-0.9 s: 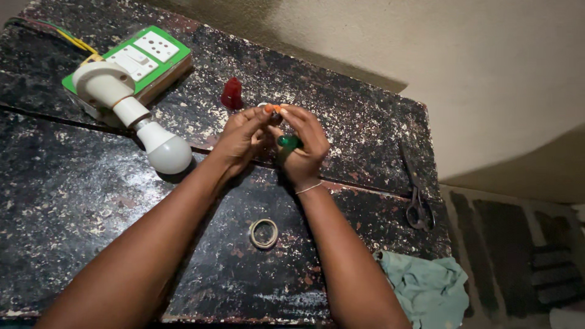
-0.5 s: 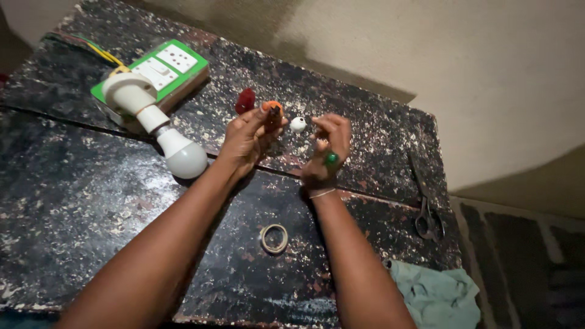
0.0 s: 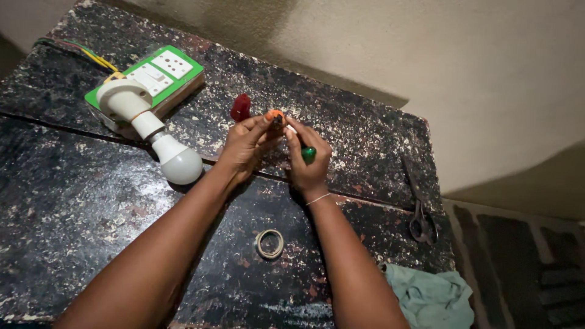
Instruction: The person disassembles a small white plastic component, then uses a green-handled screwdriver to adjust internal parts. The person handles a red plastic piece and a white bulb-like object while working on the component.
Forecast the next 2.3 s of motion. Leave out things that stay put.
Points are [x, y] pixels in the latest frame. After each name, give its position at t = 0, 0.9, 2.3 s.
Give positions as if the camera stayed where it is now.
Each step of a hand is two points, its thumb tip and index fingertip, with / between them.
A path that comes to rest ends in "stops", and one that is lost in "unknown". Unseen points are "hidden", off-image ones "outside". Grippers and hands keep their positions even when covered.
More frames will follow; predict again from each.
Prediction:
green-handled screwdriver: [306, 151] [301, 150] [317, 146]
right hand: [290, 132]/[290, 119] [279, 134]/[285, 117] [305, 139]/[332, 142]

